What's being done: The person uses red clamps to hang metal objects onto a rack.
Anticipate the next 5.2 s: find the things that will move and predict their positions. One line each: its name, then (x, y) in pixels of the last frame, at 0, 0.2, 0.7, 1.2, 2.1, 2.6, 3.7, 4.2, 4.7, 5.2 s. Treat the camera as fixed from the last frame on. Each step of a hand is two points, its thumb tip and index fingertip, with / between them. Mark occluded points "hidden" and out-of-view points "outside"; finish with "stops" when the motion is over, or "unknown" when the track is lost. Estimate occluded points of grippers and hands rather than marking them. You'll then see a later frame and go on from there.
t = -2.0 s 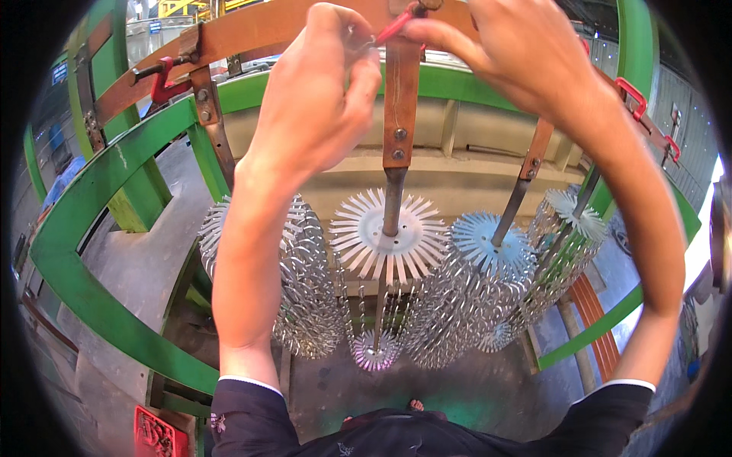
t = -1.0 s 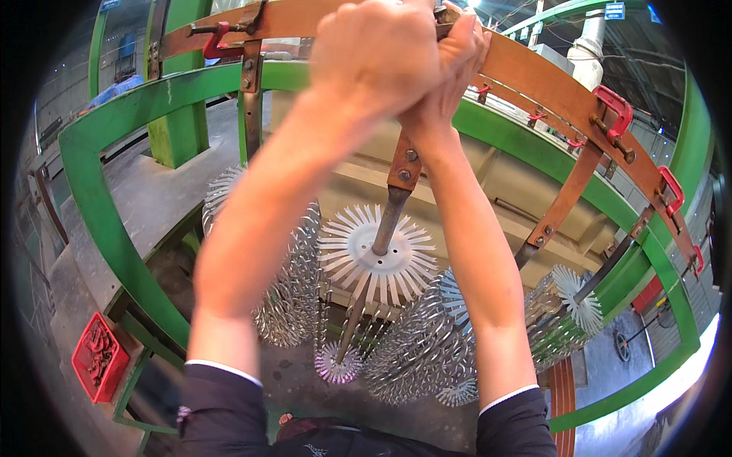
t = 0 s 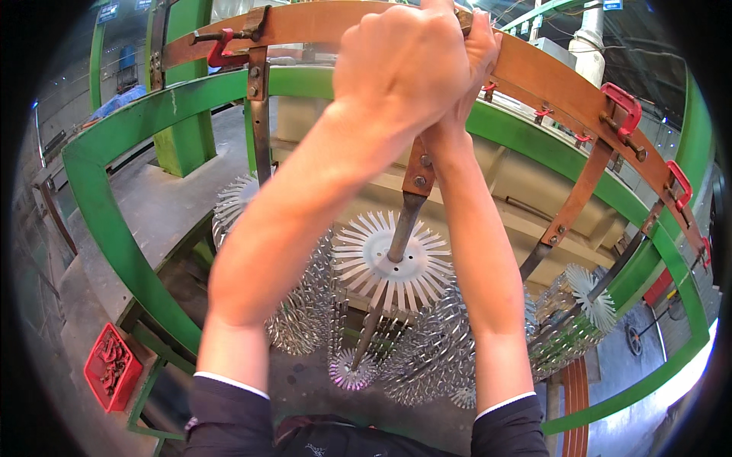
red C-clamp: (621, 111) (621, 111) (621, 111) (621, 113) (449, 391) (415, 433) (608, 164) (629, 166) (649, 179) (649, 173)
metal socket wrench: (456, 21) (458, 20) (441, 167) (392, 358) (377, 437) (303, 451) (560, 160) (570, 166) (584, 154) (581, 154)
left hand: (474, 23)/(428, 30) (472, 27)/(437, 18) (456, 30)/(430, 10) (419, 315)/(442, 279) (361, 392)/(379, 395) (323, 445)/(333, 426) (573, 148)/(561, 140) (579, 148)/(588, 132) (598, 144)/(596, 129) (592, 141)/(589, 127)
right hand: (401, 37)/(436, 12) (400, 39)/(431, 15) (403, 44)/(433, 28) (617, 90)/(629, 91) (438, 404)/(441, 382) (405, 449)/(409, 424) (591, 158)/(603, 144) (607, 142)/(614, 131) (645, 160)/(649, 149) (641, 164)/(653, 149)

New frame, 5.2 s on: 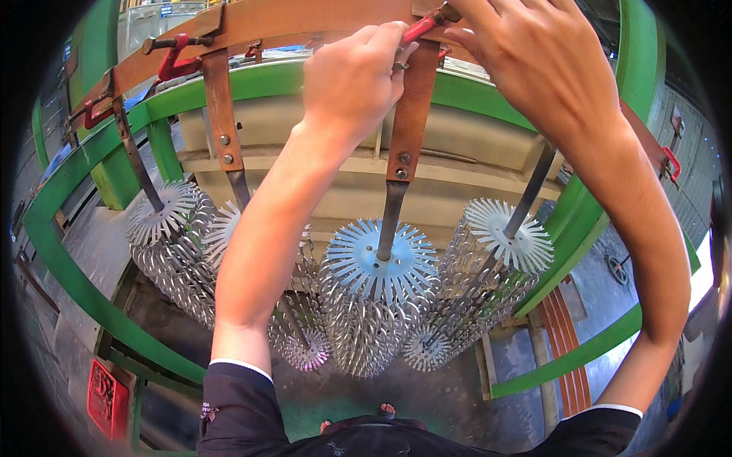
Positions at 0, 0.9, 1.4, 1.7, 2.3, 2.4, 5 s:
right hand: (464, 35)/(481, 10) (438, 17)/(486, 10) (455, 39)/(488, 19) (469, 37)/outside (430, 32)/outside (435, 29)/outside unknown

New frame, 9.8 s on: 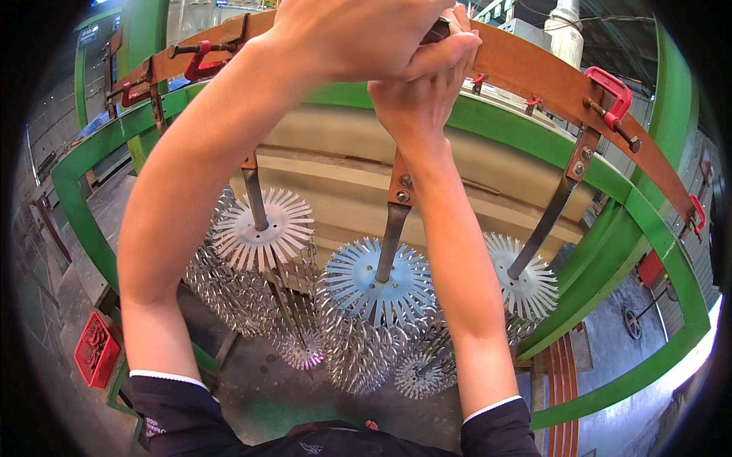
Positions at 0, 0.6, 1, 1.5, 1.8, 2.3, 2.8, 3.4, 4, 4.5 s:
red C-clamp: (611, 97) (611, 97) (611, 97) (611, 97) (611, 97) (603, 95) (462, 362) outside outside outside
metal socket wrench: (436, 32) (430, 32) (425, 31) (419, 31) (418, 38) (313, 51) (351, 371) outside outside outside
left hand: (464, 49)/(419, 14) (459, 23)/(402, 27) (442, 20)/(399, 23) (460, 44)/(447, 16) (461, 54)/(419, 14) (345, 55)/(329, 51) (389, 373)/(389, 335) outside outside outside
right hand: (386, 39)/(410, 11) (376, 39)/(412, 16) (384, 37)/(423, 10) (392, 35)/(409, 18) (394, 57)/(413, 25) (592, 66)/(606, 70) (445, 380)/(464, 359) outside outside outside

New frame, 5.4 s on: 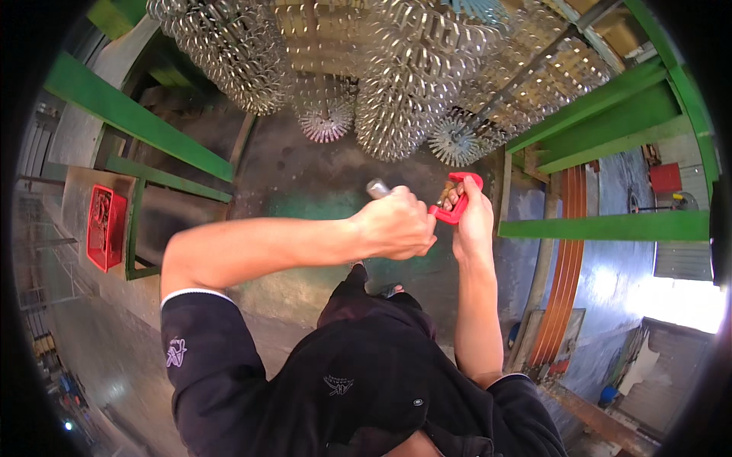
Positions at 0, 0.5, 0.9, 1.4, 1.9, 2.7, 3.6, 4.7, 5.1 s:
red C-clamp: (456, 200) (476, 320) (477, 378) (469, 381) (488, 307) hidden hidden hidden hidden
metal socket wrench: (387, 197) (415, 326) (430, 406) (421, 392) (419, 337) hidden hidden hidden hidden
left hand: (427, 238)/(406, 223) (444, 327)/(431, 342) (444, 366)/(428, 399) (439, 380)/(421, 390) (416, 268)/(451, 322) unknown
right hand: (469, 174)/(457, 189) (492, 328)/(483, 323) (470, 391)/(482, 391) (473, 392)/(484, 378) (493, 323)/(506, 318) unknown

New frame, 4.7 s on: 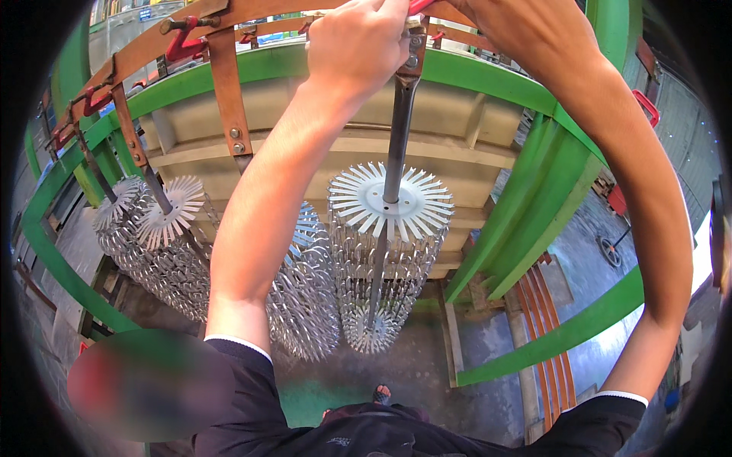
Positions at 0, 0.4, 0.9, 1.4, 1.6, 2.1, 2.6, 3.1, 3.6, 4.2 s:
metal socket wrench: (409, 59) hidden hidden hidden hidden hidden hidden hidden hidden (408, 29)
left hand: (420, 18)/(403, 14) (421, 15)/(406, 13) (418, 14)/(403, 12) (420, 18)/(407, 15) (416, 18)/(404, 14) (406, 25)/(406, 18) (413, 20)/(403, 15) unknown
right hand: outside outside outside/(480, 1) outside outside outside (437, 0)/outside unknown

